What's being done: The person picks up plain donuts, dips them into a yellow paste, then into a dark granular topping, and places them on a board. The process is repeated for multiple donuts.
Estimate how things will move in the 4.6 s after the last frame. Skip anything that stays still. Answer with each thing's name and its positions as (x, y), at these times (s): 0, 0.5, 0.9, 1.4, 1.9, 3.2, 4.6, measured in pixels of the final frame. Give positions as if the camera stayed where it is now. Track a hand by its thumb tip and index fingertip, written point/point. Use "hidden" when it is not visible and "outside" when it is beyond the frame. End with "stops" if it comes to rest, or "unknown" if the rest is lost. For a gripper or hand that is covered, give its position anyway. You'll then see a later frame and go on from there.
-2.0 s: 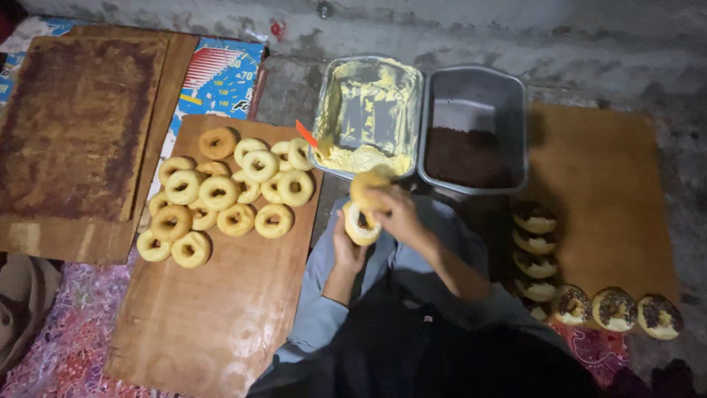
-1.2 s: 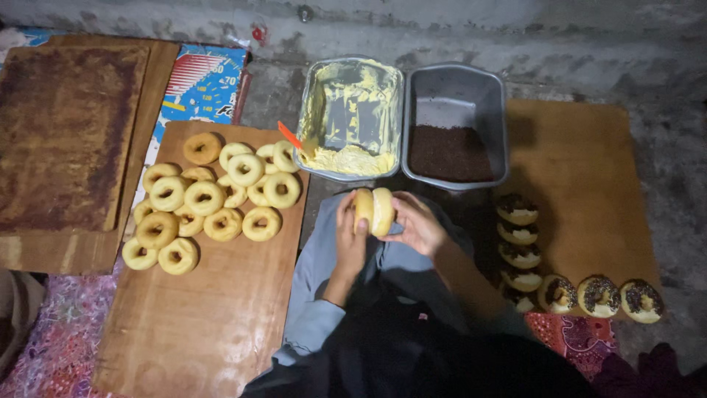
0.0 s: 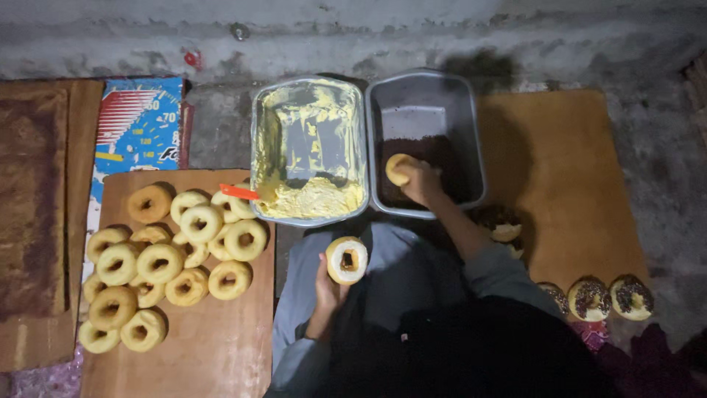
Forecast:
ring donut: (400, 169) (474, 187) (505, 194) (499, 201) stops
ring donut: (347, 260) (341, 262) (339, 260) (367, 267) (424, 165) (494, 179) (498, 176)
left hand: (320, 256)/(343, 246) (316, 259)/(340, 248) (316, 256)/(339, 246) (343, 254)/(370, 251) (319, 258)/(338, 252) (322, 254)/(343, 246) (314, 260)/(335, 253)
right hand: (403, 183)/(397, 168) (502, 194)/(494, 183) (523, 194)/(525, 190) (467, 224)/(458, 211) (418, 167)/(424, 156) (504, 183)/(529, 172) (394, 306)/(412, 272)

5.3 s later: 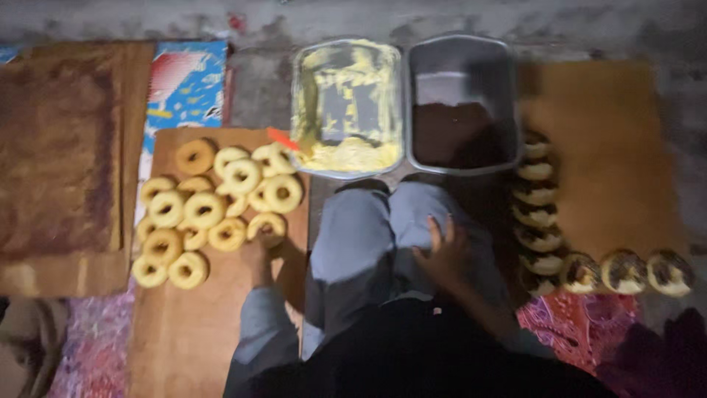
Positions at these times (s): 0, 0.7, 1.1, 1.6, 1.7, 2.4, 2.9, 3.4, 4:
ring donut: (283, 192) (309, 181) (352, 184) (344, 149) (315, 189) (343, 145) (368, 172) (378, 184) (403, 162)
ring donut: (266, 229) (298, 186) (329, 207) (313, 200) (310, 201) (322, 198) (331, 200) (359, 187) (371, 187)
left hand: (241, 230)/(230, 237) (318, 187)/(291, 181) (310, 202)/(316, 201) (287, 200)/(310, 188) (287, 197)/(310, 185) (295, 200)/(316, 185) (302, 196)/(330, 184) (354, 193)/(358, 177) (346, 186)/(367, 176)
right hand: (413, 250)/(430, 219) (381, 229)/(392, 204) (356, 196)/(361, 180) (337, 161)/(328, 150) (329, 196)/(315, 183) (334, 169)/(327, 159) (361, 203)/(353, 185) (381, 199)/(384, 175) (419, 180)/(410, 159)

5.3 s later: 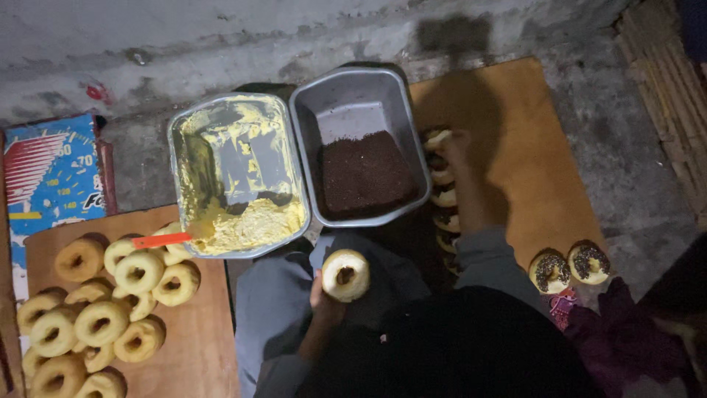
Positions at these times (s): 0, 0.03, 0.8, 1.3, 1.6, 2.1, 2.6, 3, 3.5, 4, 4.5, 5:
ring donut: (345, 275) (345, 276) (366, 176) (394, 183) (457, 143) (432, 125) (440, 126) stops
left hand: (316, 272)/(339, 262) (315, 272)/(339, 262) (346, 239)/(369, 238) (400, 256)/(394, 251) (410, 258)/(407, 255) (408, 253)/(407, 250) (413, 252)/(413, 252) (409, 249)/(408, 250) (406, 246)/(405, 244) (409, 248)/(409, 240) (400, 247)/(399, 247) (404, 261)/(403, 258)
right hand: (450, 133)/(452, 127) (450, 134)/(452, 130) (364, 179)/(362, 163) (418, 166)/(405, 163) (480, 146)/(476, 140) (442, 116)/(447, 108) (437, 143)/(456, 121) (443, 179)/(460, 169) (390, 201)/(395, 196) (382, 201)/(380, 205) (411, 250)/(407, 251) (444, 331)/(454, 321)

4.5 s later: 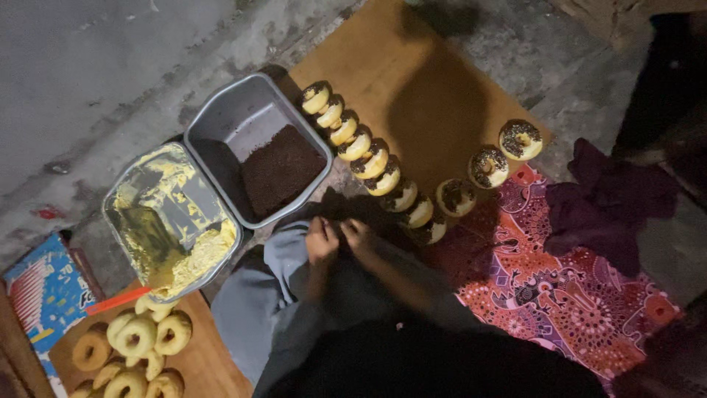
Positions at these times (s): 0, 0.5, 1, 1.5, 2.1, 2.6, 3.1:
left hand: (327, 222)/(326, 222) (331, 232)/(329, 230) (305, 282)/(303, 281) (306, 283)/(303, 281) (304, 282)/(302, 281) outside outside
right hand: (343, 219)/(342, 222) (407, 275)/(412, 262) (397, 260)/(396, 235) (363, 223)/(363, 195) (335, 251)/(331, 235) (335, 241)/(330, 228) (324, 240)/(324, 228)

